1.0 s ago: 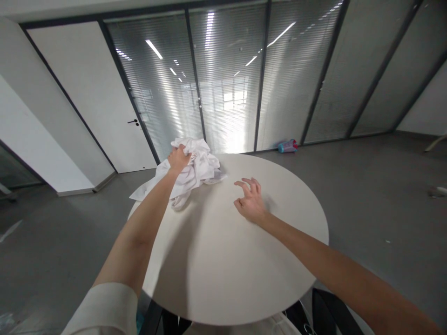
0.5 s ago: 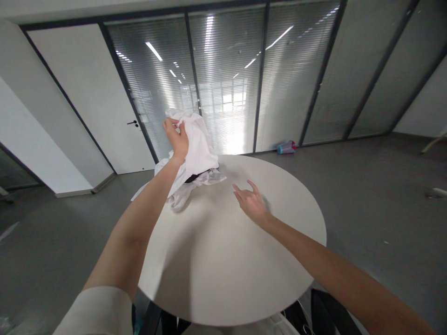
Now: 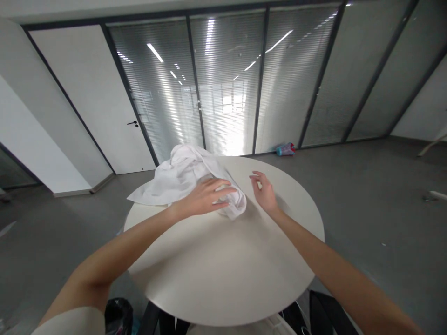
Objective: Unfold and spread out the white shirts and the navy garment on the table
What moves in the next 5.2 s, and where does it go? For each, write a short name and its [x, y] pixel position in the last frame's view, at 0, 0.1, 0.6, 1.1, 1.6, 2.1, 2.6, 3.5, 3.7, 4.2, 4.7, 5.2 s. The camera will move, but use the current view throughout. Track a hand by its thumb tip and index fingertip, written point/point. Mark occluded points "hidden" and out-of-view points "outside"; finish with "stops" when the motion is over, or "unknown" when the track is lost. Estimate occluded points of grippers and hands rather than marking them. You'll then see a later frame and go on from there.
large white shirt: [192, 177] [198, 181] [196, 180] [221, 192] [224, 234] [225, 234] [225, 234] [225, 234] [225, 234] [220, 233] [205, 222] [204, 230]
crumpled pinkish-white shirt: [187, 195] [187, 195] [187, 195] [187, 195] [187, 195] [176, 184] [175, 185] [170, 182] stops
left hand: [224, 197]/[232, 188] [204, 179]/[206, 168] [164, 167]/[163, 169] [201, 173]/[203, 172] [196, 185]/[202, 176] [210, 182]/[209, 168] [187, 186]/[189, 176] [196, 172]/[196, 172] [215, 211]/[218, 200] [195, 195]/[198, 195] [125, 181]/[126, 183] [163, 200]/[160, 186]
right hand: [253, 181]/[251, 173] [239, 183]/[239, 177] [231, 167]/[233, 169] unknown

